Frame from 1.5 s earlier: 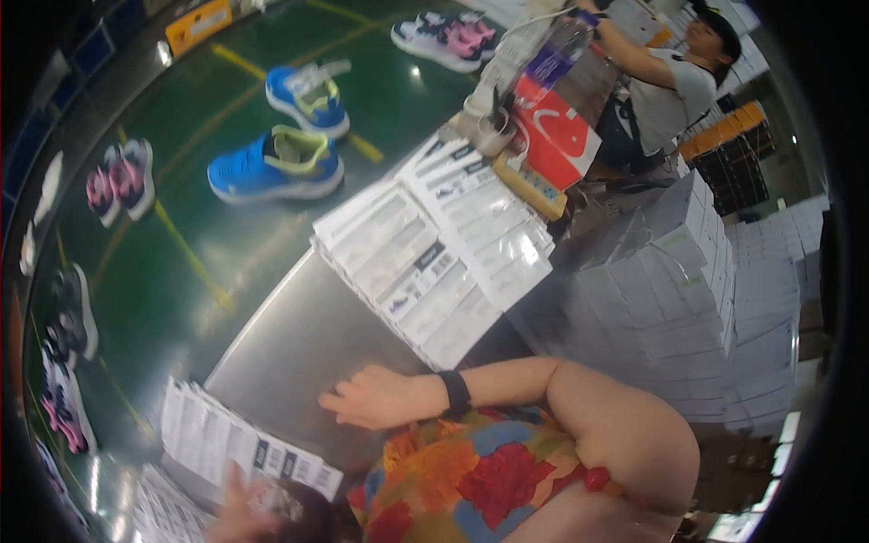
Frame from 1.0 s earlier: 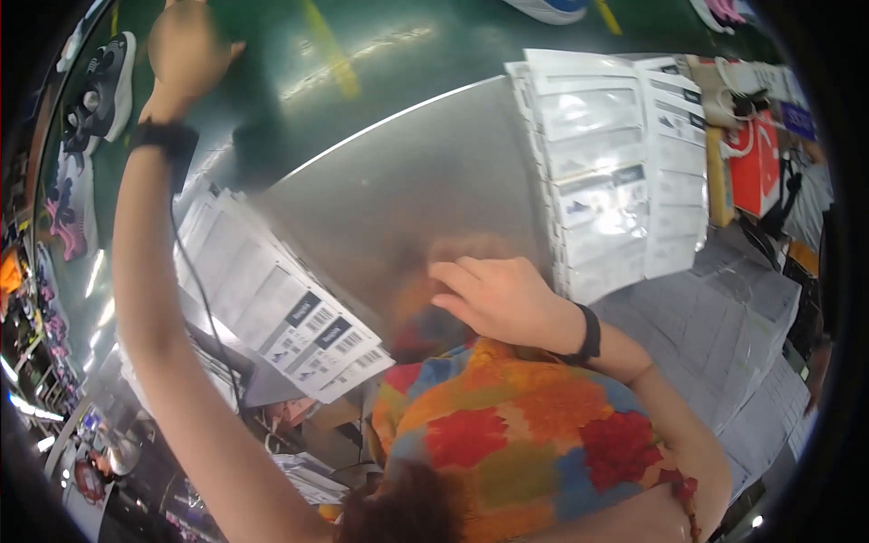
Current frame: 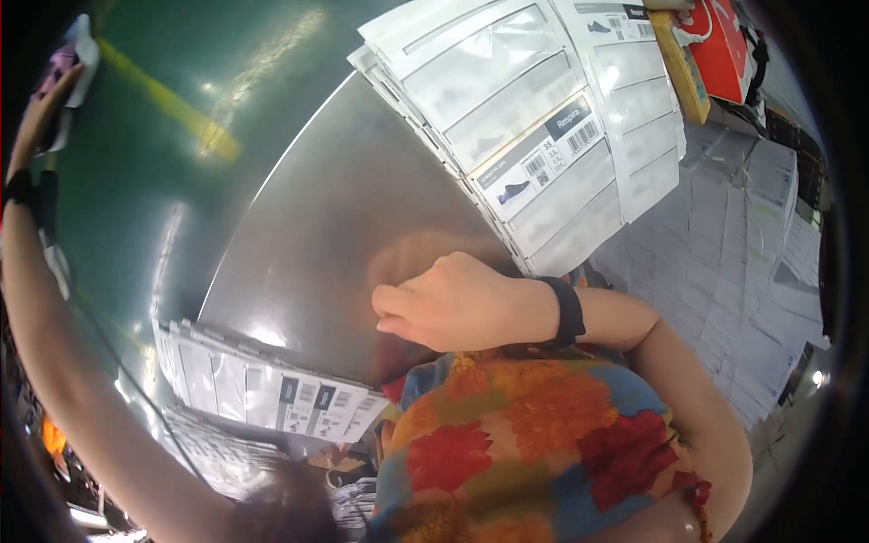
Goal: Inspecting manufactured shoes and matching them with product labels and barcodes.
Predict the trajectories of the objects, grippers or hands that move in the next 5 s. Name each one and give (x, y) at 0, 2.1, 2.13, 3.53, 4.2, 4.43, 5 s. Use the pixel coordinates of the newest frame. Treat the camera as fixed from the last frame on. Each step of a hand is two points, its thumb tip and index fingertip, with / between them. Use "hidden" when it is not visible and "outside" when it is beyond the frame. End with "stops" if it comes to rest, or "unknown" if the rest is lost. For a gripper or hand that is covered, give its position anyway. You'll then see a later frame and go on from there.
pink and navy sneaker: hidden (326, 526) (328, 525) (201, 446) (119, 275) stops
pink and navy sneaker: hidden (407, 469) (409, 465) (331, 292) (91, 174) (81, 220) (81, 220)
stack of shoe label sheets: (265, 391) (265, 391) (265, 391) (265, 391) (265, 391) (248, 378) (269, 372)
right hand: (399, 316)/(414, 299) (348, 320)/(355, 302) (352, 317)/(359, 300) (466, 309)/(401, 235) (202, 175)/(147, 138) (214, 322)/(175, 303) (288, 356)/(263, 365)

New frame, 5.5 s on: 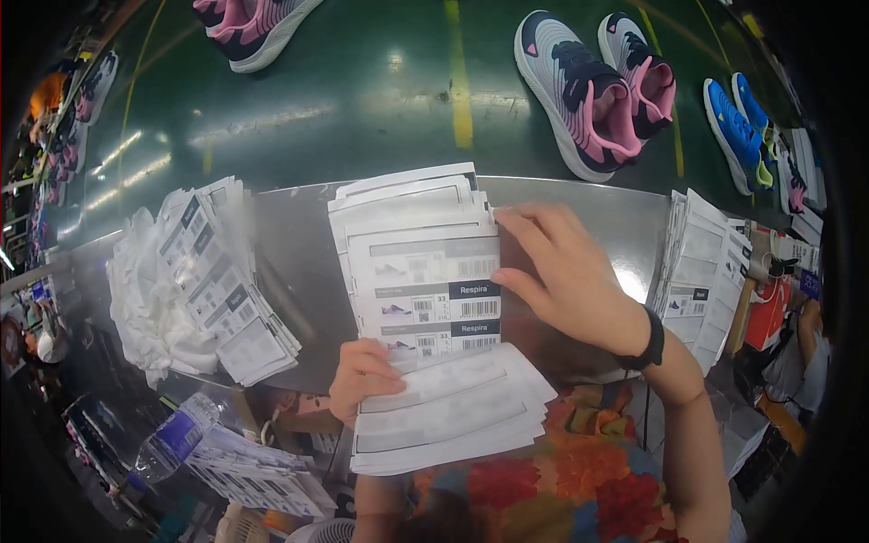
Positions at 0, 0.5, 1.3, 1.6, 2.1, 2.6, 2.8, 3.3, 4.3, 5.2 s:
stack of shoe label sheets: (424, 299) (418, 305) (417, 304) (417, 326) (426, 365) (422, 304) stops
mostly used shoe label sheet: hidden hidden (412, 271) (410, 287) (462, 193) (647, 158) (585, 217) (584, 355) (604, 375) (423, 291)
Respira barcode sticker: hidden hidden hidden hidden (442, 260) (611, 290) (596, 346) (587, 435) (617, 444) (727, 389)
left hand: (410, 399)/(402, 394) (393, 385)/(382, 380) (393, 368)/(379, 367) (379, 385)/(371, 395) (383, 412)/(376, 397) (453, 364)/(414, 310) (506, 376)/(490, 361) (518, 431)/(518, 410) (547, 437)/(546, 419) (398, 374)/(395, 354)
right hand: (502, 287)/(505, 255) (497, 297)/(488, 256) (466, 228)/(462, 199) (459, 286)/(457, 260) (578, 155)/(581, 111) unknown

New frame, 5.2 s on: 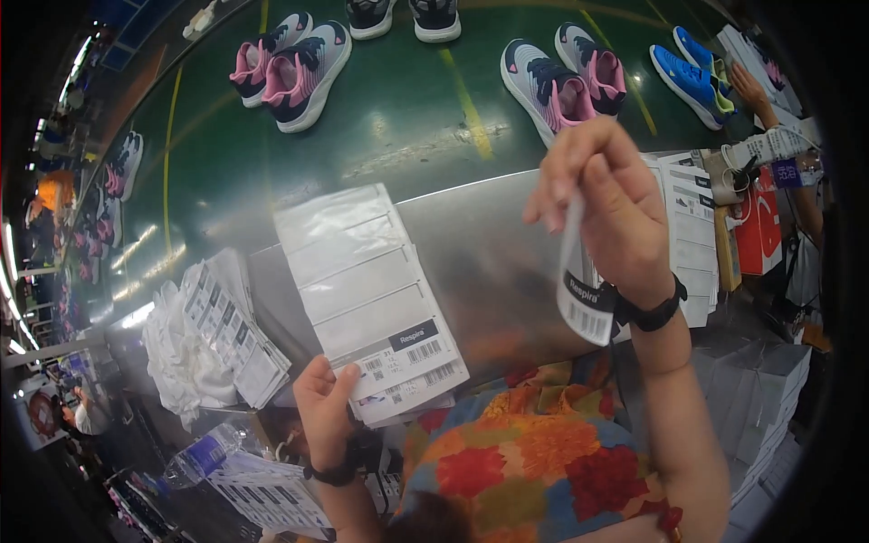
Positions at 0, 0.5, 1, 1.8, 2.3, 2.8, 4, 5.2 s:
black and grey sneaker: (369, 16) (369, 16) (369, 16) (369, 16) (369, 16) outside (482, 317) (473, 239)
black and grey sneaker: (436, 19) (436, 19) (436, 19) (436, 19) (436, 19) outside (571, 290) (584, 229)
pair of pink and navy sneakers: (289, 71) (289, 71) (289, 71) (287, 69) (241, 118) stops
Respira barcode sticker: (581, 288) (472, 376) (535, 226) (683, 61) stops
left hand: (356, 367)/(356, 353) (446, 383)/(435, 357) (399, 244)/(414, 227) (268, 123)/(254, 96) (306, 237)/(287, 198) (383, 318)/(358, 283) (490, 254)/(475, 247) (441, 296)/(437, 189)
right hand: (600, 172)/(571, 174) (442, 344)/(440, 335) (599, 203)/(611, 187) (597, 127)/(610, 97) (475, 33)/outside (440, 31)/(457, 8) (555, 235)/(553, 223) (608, 273)/(597, 204)

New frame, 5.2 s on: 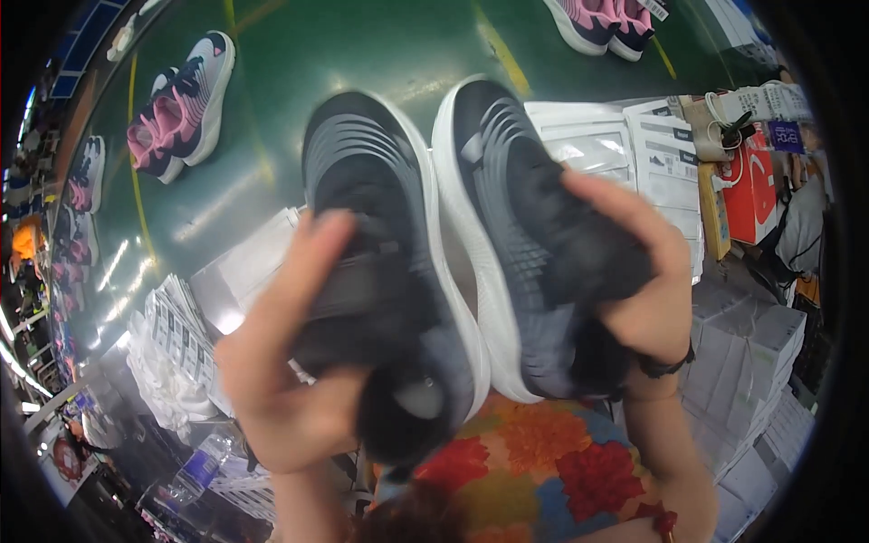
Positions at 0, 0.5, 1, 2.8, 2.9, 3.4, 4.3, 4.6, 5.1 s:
black and grey sneaker: (387, 258) (363, 243) (336, 61) hidden hidden (429, 30) stops
black and grey sneaker: (530, 238) (544, 234) (520, 29) stops
full shoe label sheet: hidden hidden hidden (733, 190) (727, 144) (196, 131) (540, 175) (647, 209) (631, 196)
left hand: (354, 333)/(327, 210) (306, 323)/(260, 268) (298, 76)/(282, 35) (663, 265)/(645, 235) (647, 221)/(615, 196) (153, 161)/(183, 120) (637, 128)/(627, 157) (594, 141)/(602, 159) (682, 272)/(689, 247)
right hand: (571, 274)/(554, 187) (564, 304)/(541, 210) (548, 185)/(556, 138) (759, 221)/(799, 203) (752, 213)/(784, 201) (745, 98)/(762, 94) (576, 279)/(542, 232) (657, 272)/(655, 252) (666, 314)/(678, 301)

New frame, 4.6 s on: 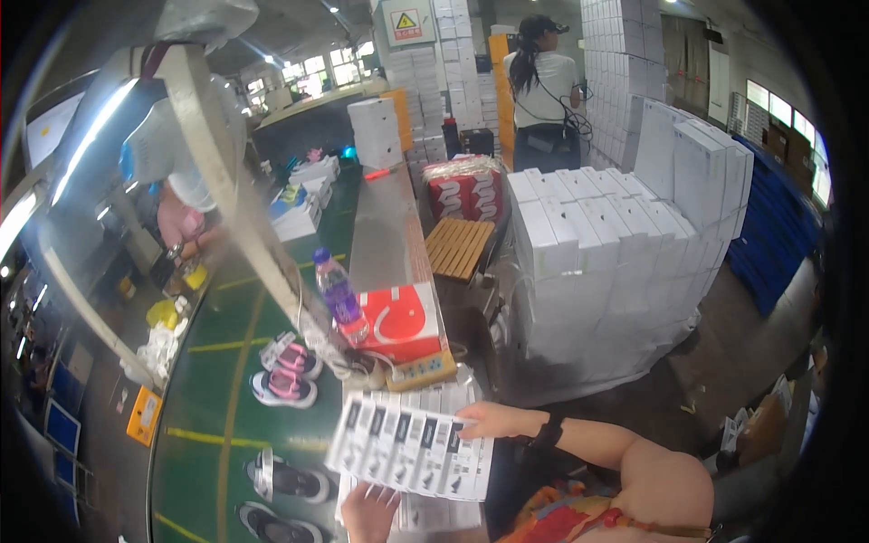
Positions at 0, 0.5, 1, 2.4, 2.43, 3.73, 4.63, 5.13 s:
full shoe label sheet: (411, 445) (477, 485) stops
left hand: (359, 484)/(375, 472) (436, 452)/(425, 435) (632, 309)/(635, 321) unknown
right hand: (456, 440)/(447, 435) (508, 404)/(501, 385) (632, 361)/(642, 361) (767, 403)/(765, 416) (773, 401)/(771, 415) unknown

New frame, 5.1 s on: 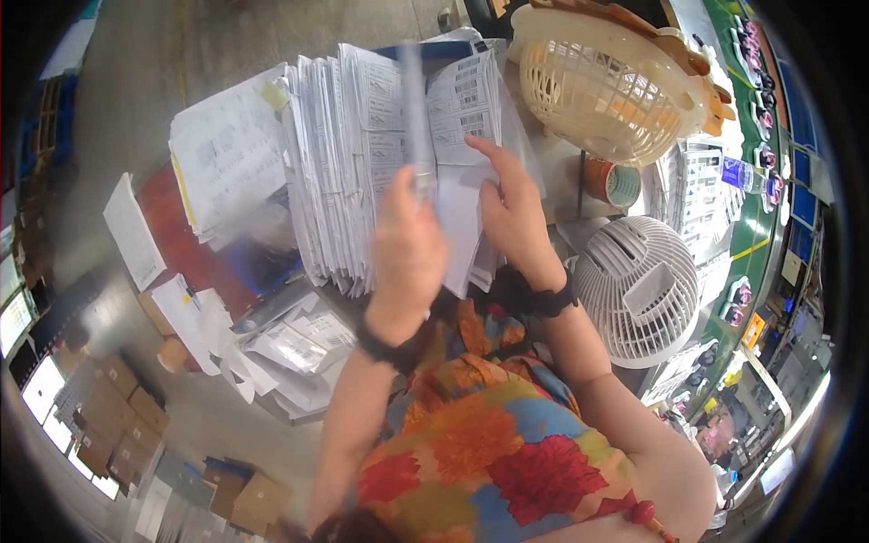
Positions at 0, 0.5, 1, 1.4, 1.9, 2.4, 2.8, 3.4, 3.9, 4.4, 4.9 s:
bundle of barcode sheets: (415, 136) (360, 377) (486, 487) (510, 443) (296, 360) (363, 188) (368, 155) stops
paper-wrapped label bundle: (462, 156) hidden hidden hidden hidden hidden (470, 130) (466, 152) (388, 138) stops
paper-wrapped label bundle with barcode tag: hidden hidden hidden hidden hidden hidden hidden hidden (455, 137) (458, 158) (466, 151)
left hand: (419, 212)/(403, 172) (375, 480)/(311, 446) outside (501, 498)/(508, 478) (319, 462)/(302, 439) (395, 284)/(381, 258) (483, 208)/(478, 166) (390, 193)/(365, 145) (479, 241)/(473, 180) (414, 204)/(397, 156) (421, 199)/(412, 158)
right hand: (492, 185)/(474, 144) (482, 305)/(482, 261) outside/(525, 505) (527, 490)/(533, 466) (404, 221)/(435, 182) (444, 192)/(455, 142) (501, 192)/(505, 164) (490, 202)/(494, 155) (476, 197)/(487, 171) (489, 195)/(494, 177) (493, 192)/(499, 177)

